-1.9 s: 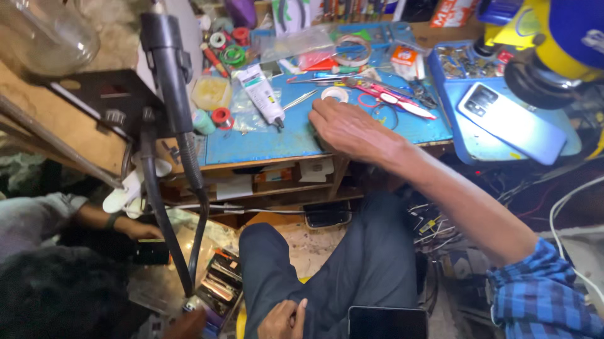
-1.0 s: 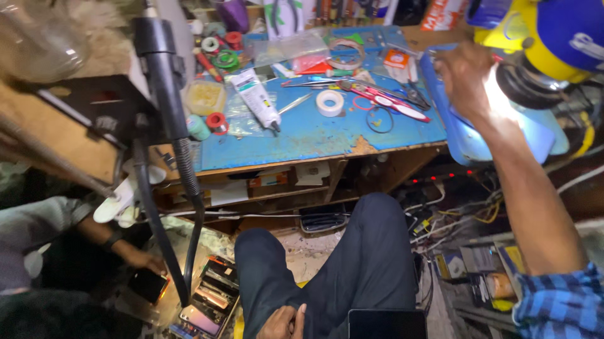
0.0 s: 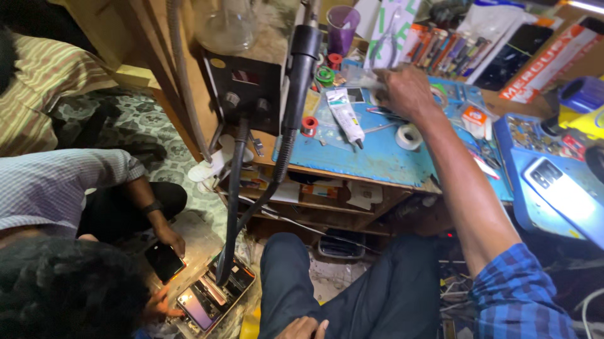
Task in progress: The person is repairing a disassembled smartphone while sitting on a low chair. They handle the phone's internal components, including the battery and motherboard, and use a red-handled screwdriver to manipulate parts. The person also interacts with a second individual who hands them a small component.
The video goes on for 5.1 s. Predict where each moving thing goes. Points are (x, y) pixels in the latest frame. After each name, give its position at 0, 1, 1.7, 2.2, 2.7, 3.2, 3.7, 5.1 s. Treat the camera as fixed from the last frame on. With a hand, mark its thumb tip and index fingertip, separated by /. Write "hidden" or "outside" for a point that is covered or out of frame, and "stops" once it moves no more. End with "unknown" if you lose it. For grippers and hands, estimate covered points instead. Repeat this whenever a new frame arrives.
clear plastic box: (363, 77) (456, 51) (447, 93) (447, 93) (459, 68) (489, 82) (527, 64) (462, 74)
thin tan tape ring: (431, 99) (431, 99) hidden hidden (452, 91) (447, 126) stops
clear packet with orange label: (475, 116) (475, 116) (475, 116) (475, 116) (475, 116) (475, 116) (497, 71) hidden
right hand: (379, 94)/(377, 73) (469, 54)/(472, 40) (386, 95)/(379, 73) (467, 57)/(469, 42) (452, 83)/(448, 76) (493, 94)/(504, 85) (507, 74)/(508, 67) (468, 75)/(483, 63)

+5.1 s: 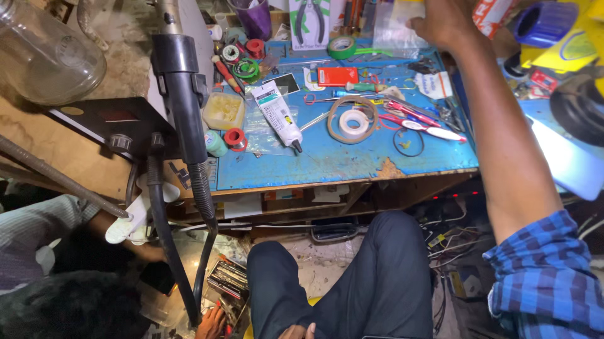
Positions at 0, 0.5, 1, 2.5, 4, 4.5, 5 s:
clear plastic box: (396, 26) (406, 54) (406, 54) (406, 54) hidden hidden hidden
white glue tube: (277, 114) (277, 114) (277, 114) (271, 98) (347, 318) (319, 274) (288, 223)
dark motherboard cover plate: hidden hidden hidden hidden outside outside (230, 338)
left hand: (313, 318)/(303, 335) (310, 316)/(301, 333) (311, 317)/(303, 331) (291, 140)/(283, 114) outside/(328, 325) outside outside
right hand: (409, 22)/(425, 3) (426, 80)/(433, 59) (457, 98)/(455, 66) (439, 276)/(447, 253) unknown

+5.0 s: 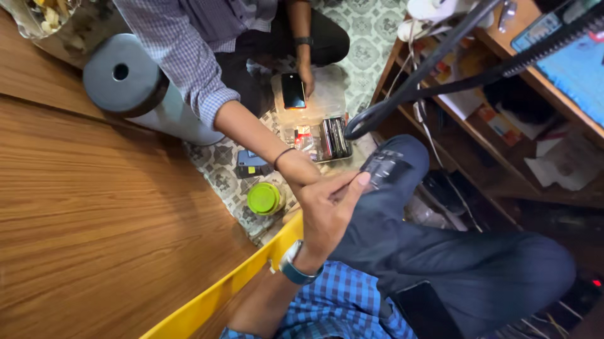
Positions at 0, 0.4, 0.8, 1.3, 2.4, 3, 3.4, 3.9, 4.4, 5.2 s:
white glue tube: (569, 194) outside stops
dark motherboard cover plate: (385, 170) (407, 186) (429, 201) (412, 205) (411, 204) (417, 207) (462, 231) (449, 213) hidden hidden
left hand: (363, 176)/(363, 170) (383, 192)/(392, 176) (410, 211)/(410, 186) (392, 190)/(403, 191) (371, 179)/(412, 185) (386, 191)/(416, 194) (367, 193)/(390, 190) (255, 168)/(290, 139) outside unknown
right hand: (555, 151)/(571, 118) (483, 208)/(479, 178) (424, 215)/(448, 196) (418, 211)/(424, 196) (396, 223)/(400, 217) (402, 223)/(412, 216) (476, 246)/(483, 232) (451, 219)/(454, 212) (456, 202)/(458, 195) unknown

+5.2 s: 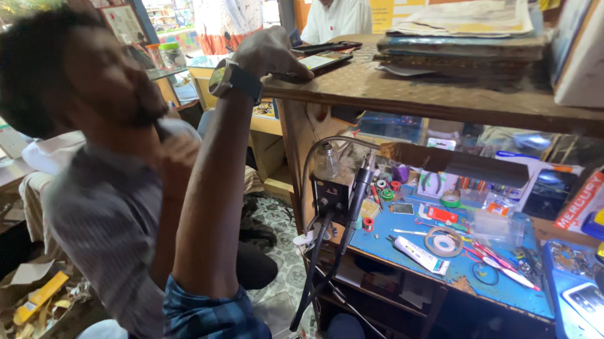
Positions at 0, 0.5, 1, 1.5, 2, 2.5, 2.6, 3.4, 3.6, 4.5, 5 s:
opened smartphone with exposed battery: (316, 64) (295, 55) outside outside outside outside outside outside outside outside outside
left hand: (309, 77)/(281, 63) (297, 82)/(284, 75) outside/(334, 336) outside outside outside outside outside outside outside outside

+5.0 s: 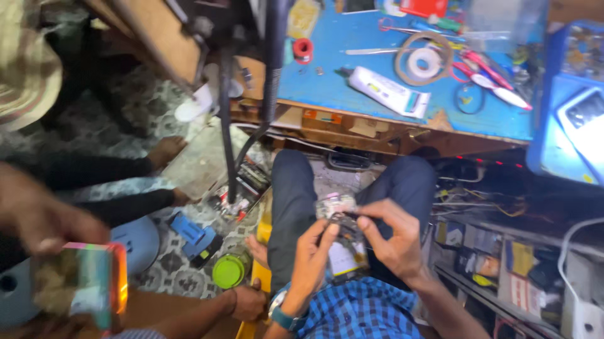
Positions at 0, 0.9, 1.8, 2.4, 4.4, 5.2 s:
white glue tube: (387, 92) (387, 92) (378, 82) (383, 54) (333, 75) (333, 75)
dark motherboard cover plate: (346, 224) (331, 227) (330, 228) (330, 228) hidden (358, 187)
opened smartphone with exposed battery: (343, 240) (332, 242) (326, 245) (328, 245) (293, 176) (323, 233)
left hand: (333, 229)/(342, 229) (317, 229)/(328, 226) (314, 233)/(323, 231) (317, 232)/(326, 232) (305, 173)/(309, 179) (297, 219)/(298, 193)
right hand: (363, 216)/(363, 209) (401, 177)/(405, 169) (411, 104)/(409, 95) (425, 74)/(427, 68) (416, 113)/(421, 50) (359, 188)/(361, 182)

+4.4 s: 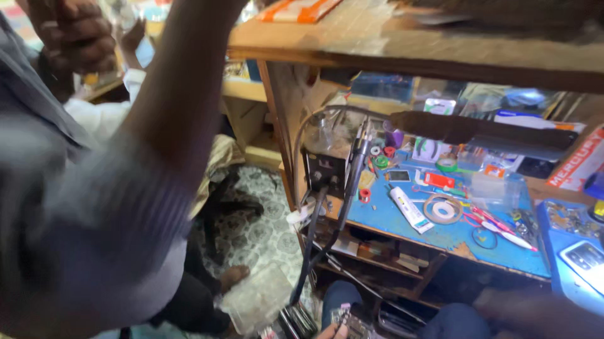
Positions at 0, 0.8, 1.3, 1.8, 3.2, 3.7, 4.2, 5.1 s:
dark motherboard cover plate: hidden (406, 337) outside outside outside hidden hidden hidden
opened smartphone with exposed battery: (347, 326) outside outside outside outside outside outside (349, 298)
left hand: (359, 323)/(361, 332) outside/(353, 337) outside outside/(321, 337) outside outside (292, 234)/(294, 234) (334, 266)/(335, 260)
right hand: (432, 253)/(430, 228) (407, 338)/(408, 331) outside outside outside (368, 290)/(367, 288) (418, 28)/(427, 14) outside

